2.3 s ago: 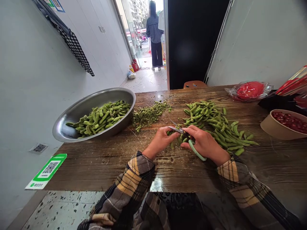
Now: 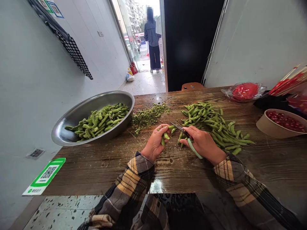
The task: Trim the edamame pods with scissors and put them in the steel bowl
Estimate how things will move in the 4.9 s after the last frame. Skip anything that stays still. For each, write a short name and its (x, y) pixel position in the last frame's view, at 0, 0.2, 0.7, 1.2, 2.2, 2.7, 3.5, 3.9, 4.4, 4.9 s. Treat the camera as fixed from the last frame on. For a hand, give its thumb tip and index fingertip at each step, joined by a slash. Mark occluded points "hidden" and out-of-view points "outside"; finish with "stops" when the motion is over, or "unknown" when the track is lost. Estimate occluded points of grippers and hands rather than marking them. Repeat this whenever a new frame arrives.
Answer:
green-handled scissors: (188, 137) (186, 138) (190, 133) (192, 129) (194, 128) (194, 130) (188, 138) stops
small handful of edamame pods: (166, 134) (165, 134) (154, 125) hidden hidden hidden hidden hidden hidden hidden
handful of edamame pods: hidden hidden hidden hidden hidden (173, 124) (169, 132) (169, 132) (168, 127) (173, 129)
left hand: (170, 128)/(169, 128) (169, 127)/(167, 128) (158, 117)/(155, 119) (135, 109)/(133, 106) (181, 128)/(181, 129) (178, 126)/(175, 123) (179, 134)/(180, 132) (178, 134)/(179, 134) (169, 127)/(166, 125) (177, 131)/(175, 129)
right hand: (181, 140)/(181, 131) (180, 142)/(180, 132) (183, 134)/(184, 124) (186, 131)/(188, 121) (188, 128)/(189, 120) (187, 131)/(188, 121) (182, 147)/(180, 131) (183, 144)/(180, 133) (183, 142)/(182, 128) (182, 141)/(182, 130)

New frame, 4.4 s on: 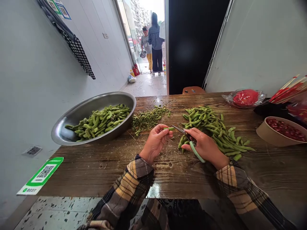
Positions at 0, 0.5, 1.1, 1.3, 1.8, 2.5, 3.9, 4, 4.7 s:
green-handled scissors: (189, 139) (190, 141) (194, 134) (193, 134) (193, 135) (190, 142) (190, 140) (190, 140) (195, 134)
handful of edamame pods: (168, 130) (173, 133) (173, 138) (173, 137) (172, 137) (170, 135) (170, 133) (171, 131) hidden
left hand: (170, 130)/(167, 128) (177, 134)/(176, 133) (173, 135)/(174, 134) (180, 139)/(178, 140) (176, 140)/(175, 140) (179, 137)/(180, 135) (176, 134)/(173, 133) (176, 133)/(173, 132) (184, 144)/(183, 145)
right hand: (183, 146)/(183, 132) (182, 145)/(182, 134) (186, 136)/(188, 127) (186, 137)/(187, 127) (186, 138)/(186, 128) (183, 149)/(181, 134) (182, 145)/(183, 132) (183, 144)/(183, 133) (187, 135)/(188, 126)

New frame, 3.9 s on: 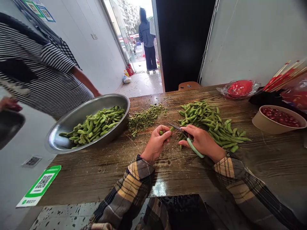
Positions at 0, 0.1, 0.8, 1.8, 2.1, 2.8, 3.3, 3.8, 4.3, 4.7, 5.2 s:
green-handled scissors: (187, 137) (187, 136) (191, 130) (187, 136) (187, 138) (186, 136) (187, 137) (188, 136) (197, 126) (195, 126) (188, 134)
handful of edamame pods: (166, 132) (166, 130) hidden (168, 131) (166, 133) (163, 131) (165, 131) (165, 129) (174, 129) (171, 128) (166, 128)
left hand: (172, 132)/(169, 132) (171, 131)/(169, 130) (181, 141)/(180, 142) (176, 134)/(173, 131) (176, 133)/(174, 135) (172, 130)/(168, 130) (172, 130)/(168, 130) (168, 128)/(165, 128) (181, 130)/(180, 130) (179, 130)/(176, 130) (173, 130)/(168, 130)
right hand: (179, 143)/(179, 130) (180, 142)/(179, 131) (183, 132)/(183, 123) (179, 142)/(179, 127) (179, 144)/(178, 132) (180, 142)/(179, 131) (179, 144)/(179, 129) (181, 140)/(181, 130) (189, 125)/(189, 118) (186, 127)/(188, 119) (181, 141)/(181, 127)

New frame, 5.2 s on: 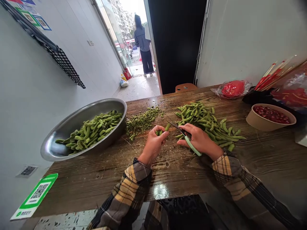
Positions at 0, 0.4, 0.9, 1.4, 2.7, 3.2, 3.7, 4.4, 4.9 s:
green-handled scissors: (185, 135) (186, 137) (187, 135) (184, 138) (192, 128) (189, 130) (188, 133) (186, 138) (186, 136)
left hand: (170, 132)/(165, 132) (172, 135)/(167, 135) (167, 131)/(163, 131) (161, 128)/(157, 129) (178, 139)/(180, 138) (168, 128)/(168, 128) (173, 131)/(172, 131) (173, 132)/(172, 133) (166, 126)/(163, 127)
right hand: (178, 142)/(178, 129) (178, 142)/(177, 130) (178, 139)/(178, 128) (177, 145)/(176, 131) (184, 128)/(184, 121) (181, 134)/(181, 123) (180, 136)/(178, 127) (179, 142)/(177, 133) (178, 141)/(178, 129)

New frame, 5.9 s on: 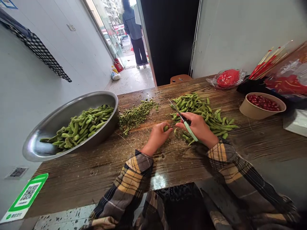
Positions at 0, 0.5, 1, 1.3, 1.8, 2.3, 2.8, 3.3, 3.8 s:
green-handled scissors: (185, 122) (184, 123) (181, 129) stops
handful of edamame pods: (166, 128) (169, 130) (156, 123) stops
left hand: (173, 129)/(171, 130) (172, 132)/(172, 131) (166, 123)/(163, 123) (169, 125)/(166, 125) (170, 126)/(168, 126) (163, 122)/(160, 121) (167, 123)/(164, 123) stops
right hand: (176, 124)/(176, 116) (175, 125)/(175, 117) (174, 137)/(172, 123) (173, 138)/(171, 125) (174, 137)/(173, 127) (173, 135)/(173, 123) (173, 137)/(172, 123) (173, 136)/(172, 122) (173, 137)/(171, 125)

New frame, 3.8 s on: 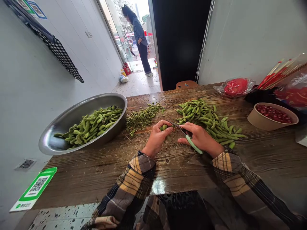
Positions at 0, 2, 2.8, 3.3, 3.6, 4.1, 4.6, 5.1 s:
green-handled scissors: (186, 135) (275, 110) (259, 112) (220, 120) (195, 123) (181, 126) (176, 133) (175, 136)
pile of edamame pods: (206, 119) (208, 119) (190, 114) stops
edamame pod: hidden hidden hidden (169, 127) (166, 128) (161, 126) (159, 127) (158, 131)
left hand: (174, 128)/(171, 128) (231, 171)/(237, 156) (198, 132)/(205, 130) (169, 130)/(167, 125) (169, 130)/(169, 128) (161, 127)/(160, 126) (161, 128)/(161, 125) (165, 130)/(167, 129)
right hand: (178, 141)/(177, 129) (264, 103)/(270, 96) (248, 105)/(256, 97) (212, 116)/(214, 110) (187, 124)/(190, 116) (175, 129)/(176, 117) (171, 140)/(169, 126) (171, 141)/(168, 128)

